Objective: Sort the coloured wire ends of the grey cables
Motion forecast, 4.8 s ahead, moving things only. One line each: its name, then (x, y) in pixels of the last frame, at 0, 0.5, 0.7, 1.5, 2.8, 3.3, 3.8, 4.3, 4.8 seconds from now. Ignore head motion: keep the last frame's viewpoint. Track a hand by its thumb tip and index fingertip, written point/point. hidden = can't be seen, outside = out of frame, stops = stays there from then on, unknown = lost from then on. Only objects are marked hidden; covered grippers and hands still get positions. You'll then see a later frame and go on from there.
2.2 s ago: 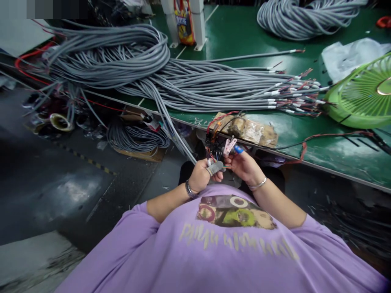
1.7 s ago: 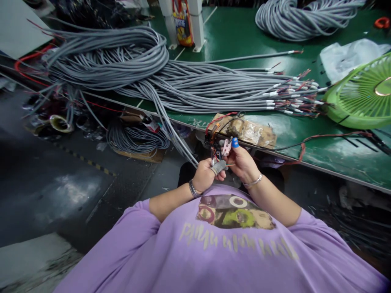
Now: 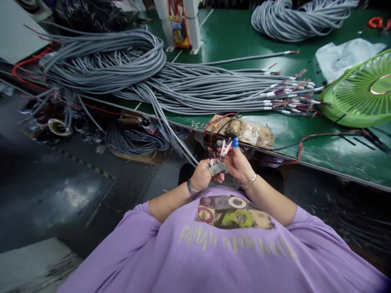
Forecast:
left hand: (225, 163)/(222, 172) (225, 171)/(220, 179) (230, 177)/(221, 182) (221, 167)/(221, 174) (215, 164)/(217, 172) (213, 163)/(214, 170) (223, 162)/(222, 170) (224, 164)/(222, 172) (220, 163)/(221, 170)
right hand: (237, 136)/(222, 148) (226, 162)/(223, 165) (219, 168)/(219, 166) (218, 160)/(222, 161) (213, 161)/(216, 163) (226, 153)/(225, 157) (233, 137)/(223, 147) (236, 136)/(224, 147) (231, 139)/(224, 148)

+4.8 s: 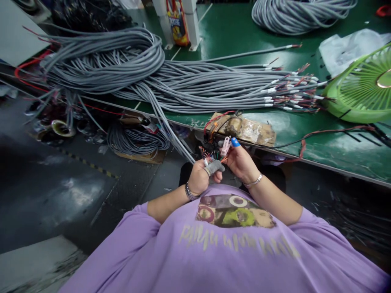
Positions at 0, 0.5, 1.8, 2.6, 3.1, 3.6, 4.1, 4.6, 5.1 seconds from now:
grey cables with coloured wire ends: (178, 144) (178, 144) (177, 144) (178, 144) (178, 144) (178, 145) (177, 144) (176, 144) (170, 145)
left hand: (221, 162)/(222, 169) (222, 159)/(221, 166) (221, 165)/(220, 172) (221, 159)/(221, 167) (221, 162)/(221, 170) (218, 160)/(220, 163) (223, 162)/(222, 165) (220, 164)/(220, 169) (198, 156)/(208, 157)
right hand: (231, 137)/(225, 146) (233, 133)/(222, 146) (219, 161)/(221, 161) (234, 137)/(223, 149) (240, 134)/(224, 147) (233, 137)/(225, 147) (232, 137)/(224, 143) (237, 138)/(226, 147) (244, 147)/(240, 151)

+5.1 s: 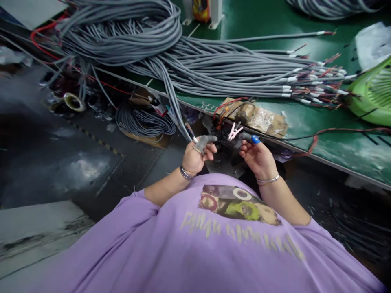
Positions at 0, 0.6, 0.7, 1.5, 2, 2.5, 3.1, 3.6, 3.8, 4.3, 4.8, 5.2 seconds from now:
grey cables with coloured wire ends: (179, 122) (183, 133) (182, 130) (184, 124) stops
left hand: (205, 136)/(214, 140) (221, 158)/(218, 159) (222, 158)/(218, 158) (230, 156)/(224, 159) (224, 149)/(218, 154) (227, 152)/(221, 155) (225, 154)/(219, 156) (225, 149)/(221, 158) (224, 148)/(220, 157) (221, 148)/(218, 154) (223, 149)/(219, 155) (222, 148)/(219, 151)
right hand: (252, 135)/(247, 140) (232, 163)/(231, 156) (229, 160)/(230, 156) (227, 147)/(231, 150) (224, 147)/(224, 145) (225, 148)/(227, 149) (220, 147)/(222, 148) (221, 144)/(224, 146) (222, 144)/(225, 146) (224, 145)/(228, 149) (232, 145)/(230, 150) (225, 150)/(229, 152)

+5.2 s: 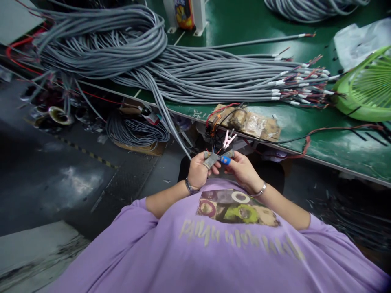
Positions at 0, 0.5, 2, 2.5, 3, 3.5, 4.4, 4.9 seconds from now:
grey cables with coloured wire ends: (175, 136) (177, 133) (176, 146) (176, 146) (174, 140) (177, 134) stops
left hand: (217, 156)/(215, 159) (223, 160)/(218, 164) (233, 173)/(233, 173) (232, 172)/(232, 171) (225, 160)/(219, 166) (227, 154)/(221, 160) (226, 157)/(220, 164) (225, 153)/(221, 159)
right hand: (221, 159)/(225, 160) (240, 135)/(229, 145) (247, 134)/(243, 145) (245, 136)/(242, 146) (245, 132)/(235, 144) (236, 128)/(226, 141) (242, 125)/(226, 141) (236, 128)/(228, 141)

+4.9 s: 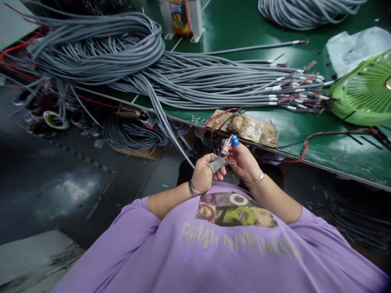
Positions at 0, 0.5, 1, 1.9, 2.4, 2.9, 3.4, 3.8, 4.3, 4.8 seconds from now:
left hand: (225, 159)/(220, 165) (226, 161)/(222, 168) (227, 161)/(221, 168) (225, 165)/(220, 172) (225, 167)/(220, 176) (226, 160)/(221, 170) (228, 160)/(223, 170) (225, 163)/(219, 172) (226, 160)/(222, 166) (226, 164)/(222, 170)
right hand: (235, 134)/(227, 146) (233, 135)/(226, 141) (237, 134)/(226, 143) (225, 160)/(225, 160) (218, 162)/(220, 162) (238, 136)/(229, 148) (235, 131)/(227, 144) (242, 131)/(225, 147) (233, 136)/(224, 145) (241, 134)/(225, 148)

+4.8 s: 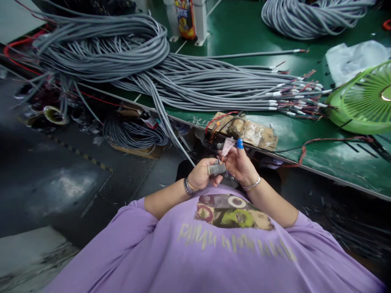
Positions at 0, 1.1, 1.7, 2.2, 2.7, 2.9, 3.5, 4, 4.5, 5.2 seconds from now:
right hand: (240, 137)/(225, 150) (222, 164)/(225, 166) (219, 161)/(221, 162) (218, 160)/(221, 162) (218, 161)/(221, 163) (227, 155)/(229, 159) (237, 135)/(223, 144) (240, 135)/(225, 147) (235, 138)/(225, 149) (242, 134)/(225, 147)

